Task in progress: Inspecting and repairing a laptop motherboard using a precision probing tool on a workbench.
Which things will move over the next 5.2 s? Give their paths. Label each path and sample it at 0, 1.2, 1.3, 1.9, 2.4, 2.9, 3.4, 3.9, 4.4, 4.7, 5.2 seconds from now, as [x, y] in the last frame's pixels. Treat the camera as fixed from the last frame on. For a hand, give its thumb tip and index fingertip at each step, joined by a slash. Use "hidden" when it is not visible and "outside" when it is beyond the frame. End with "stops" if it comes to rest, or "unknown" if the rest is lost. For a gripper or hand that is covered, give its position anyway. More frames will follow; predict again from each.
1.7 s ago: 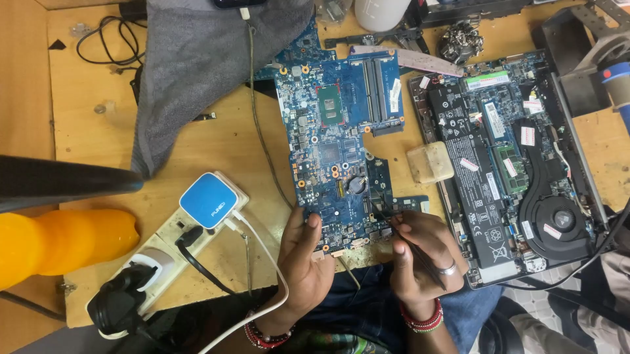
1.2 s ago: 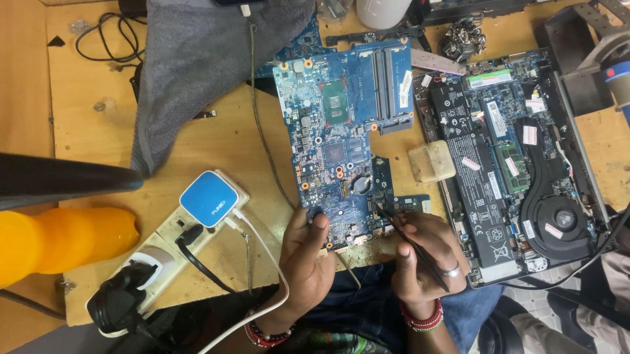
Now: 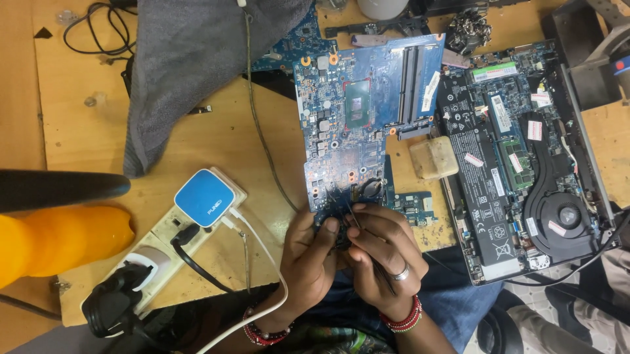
left hand: [334, 222]/[341, 193] [334, 221]/[343, 194] [334, 221]/[342, 190] [333, 221]/[343, 194] [333, 221]/[343, 207] [333, 220]/[340, 193] [331, 220]/[341, 197] [332, 220]/[341, 191] [334, 222]/[341, 209] [332, 220]/[342, 195] [333, 221]/[341, 206]

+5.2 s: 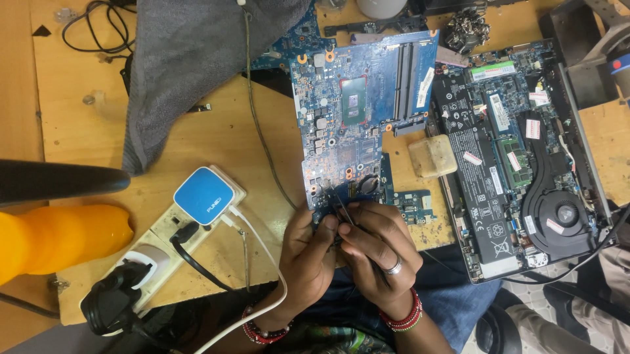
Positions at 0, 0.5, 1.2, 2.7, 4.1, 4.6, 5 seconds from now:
black precision tweezers: [353, 226] [352, 227] [359, 225] [359, 224] [434, 220] [429, 224] [426, 223]
left hand: [333, 219]/[341, 204] [331, 218]/[341, 197] [333, 219]/[342, 198] [332, 219]/[343, 197] [321, 225]/[308, 239] [322, 222]/[331, 211] [323, 223]/[330, 198]
right hand: [347, 246]/[344, 232] [346, 246]/[341, 233] [355, 243]/[350, 229] [354, 244]/[349, 226] [430, 228]/[434, 215] [430, 229]/[426, 219] [424, 224]/[421, 218]

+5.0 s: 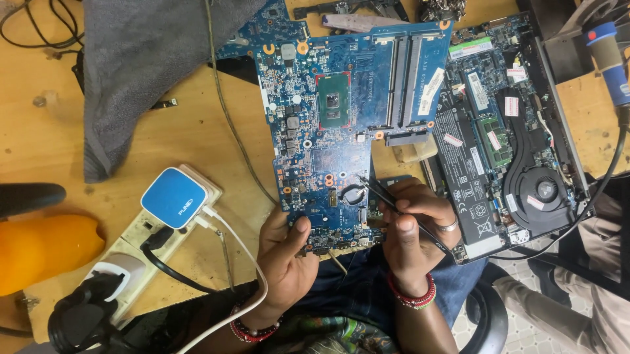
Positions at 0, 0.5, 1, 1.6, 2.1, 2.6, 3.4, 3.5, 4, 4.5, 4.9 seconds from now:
blue laptop motherboard: [333, 139] [338, 140] [338, 139] [346, 143] [340, 140] [341, 140] [345, 143] [350, 144] [372, 151] [368, 149] [367, 149]
black precision tweezers: [408, 217] [401, 215] [400, 213] [404, 214] [408, 215] [406, 222] [402, 228] [399, 230] [373, 239] [368, 235] [365, 234]
left hand: [304, 223]/[310, 196] [307, 224]/[312, 193] [306, 222]/[311, 191] [312, 223]/[317, 188] [309, 223]/[314, 192] [309, 224]/[316, 199] [311, 223]/[312, 183] [313, 223]/[319, 187] [326, 225]/[337, 223] [325, 224]/[334, 227] [325, 224]/[344, 209]
right hand: [406, 220]/[403, 212] [399, 224]/[397, 211] [399, 224]/[394, 209] [407, 217]/[397, 210] [411, 215]/[403, 209] [397, 230]/[397, 221] [398, 237]/[395, 229] [396, 249]/[395, 235] [364, 252]/[365, 243] [362, 250]/[357, 239] [362, 251]/[355, 238]

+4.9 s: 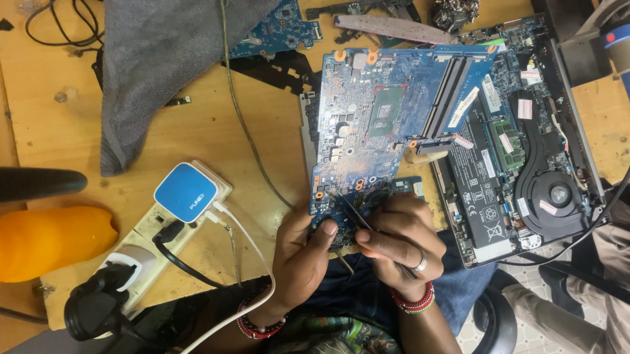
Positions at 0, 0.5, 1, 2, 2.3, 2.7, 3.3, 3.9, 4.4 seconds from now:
black precision tweezers: [371, 232] [365, 233] [364, 231] [358, 233] [359, 234] [363, 235] [364, 235] [365, 232] [369, 232]
left hand: [332, 221]/[351, 206] [333, 221]/[351, 203] [333, 220]/[352, 199] [332, 220]/[351, 206] [333, 222]/[353, 205] [333, 223]/[355, 206] [333, 222]/[351, 230] [333, 221]/[353, 220] [333, 223]/[354, 210]
right hand: [368, 249]/[361, 236] [362, 261]/[358, 241] [362, 265]/[356, 239] [350, 268]/[350, 243] [349, 270]/[348, 242] [357, 270]/[354, 242] [359, 259]/[361, 242] [360, 251]/[362, 239] [364, 252]/[364, 236]

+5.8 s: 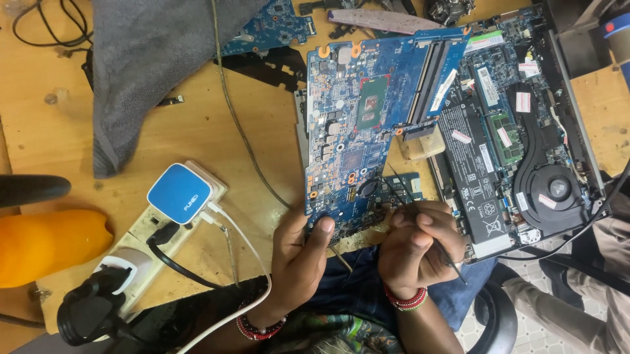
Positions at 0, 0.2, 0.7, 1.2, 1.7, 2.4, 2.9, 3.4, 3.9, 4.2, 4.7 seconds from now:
blue laptop motherboard: [362, 141] [362, 140] [362, 140] [362, 139] [361, 139] [357, 137] [357, 138] [359, 139] [354, 137] [345, 133] [330, 127]
black precision tweezers: [425, 224] [425, 224] [423, 224] [421, 225] [420, 219] [401, 221] [404, 212] [402, 197] [411, 202] [422, 228] [405, 228]
left hand: [329, 219]/[339, 186] [328, 218]/[339, 187] [328, 219]/[343, 197] [327, 217]/[340, 191] [327, 218]/[339, 188] [325, 219]/[337, 204] [327, 219]/[331, 226] [327, 221]/[315, 242] [323, 218]/[324, 236] [316, 218]/[318, 179] [314, 220]/[297, 179]
right hand: [424, 239]/[421, 224] [423, 236]/[419, 223] [422, 237]/[418, 226] [420, 237]/[418, 226] [414, 233]/[422, 223] [392, 238]/[405, 228] [395, 224]/[409, 215] [393, 210]/[403, 197] [404, 213]/[414, 201] [409, 228]/[422, 229] [397, 227]/[410, 228]

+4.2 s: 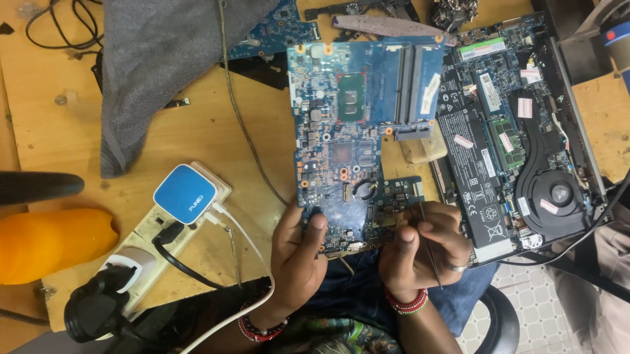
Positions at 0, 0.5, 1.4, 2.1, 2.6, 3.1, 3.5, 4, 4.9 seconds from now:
blue laptop motherboard: [348, 136] [334, 130] [343, 136] stops
black precision tweezers: [424, 231] [407, 230] [407, 234] [407, 235] [396, 245] [358, 242] [353, 241] [356, 237] [370, 238]
left hand: [319, 220]/[321, 181] [317, 221]/[301, 181] [316, 218]/[322, 192] [317, 219]/[322, 187] [315, 219]/[324, 227] [314, 217]/[328, 192] [313, 216]/[328, 193] [312, 217]/[328, 197] [313, 217]/[327, 216]
right hand: [412, 230]/[424, 232] [399, 230]/[412, 231] [402, 235]/[414, 232] [402, 234]/[413, 233] [380, 245]/[394, 244] [365, 266]/[360, 248] [353, 261]/[353, 247] [355, 259]/[357, 242] [369, 252]/[366, 239]

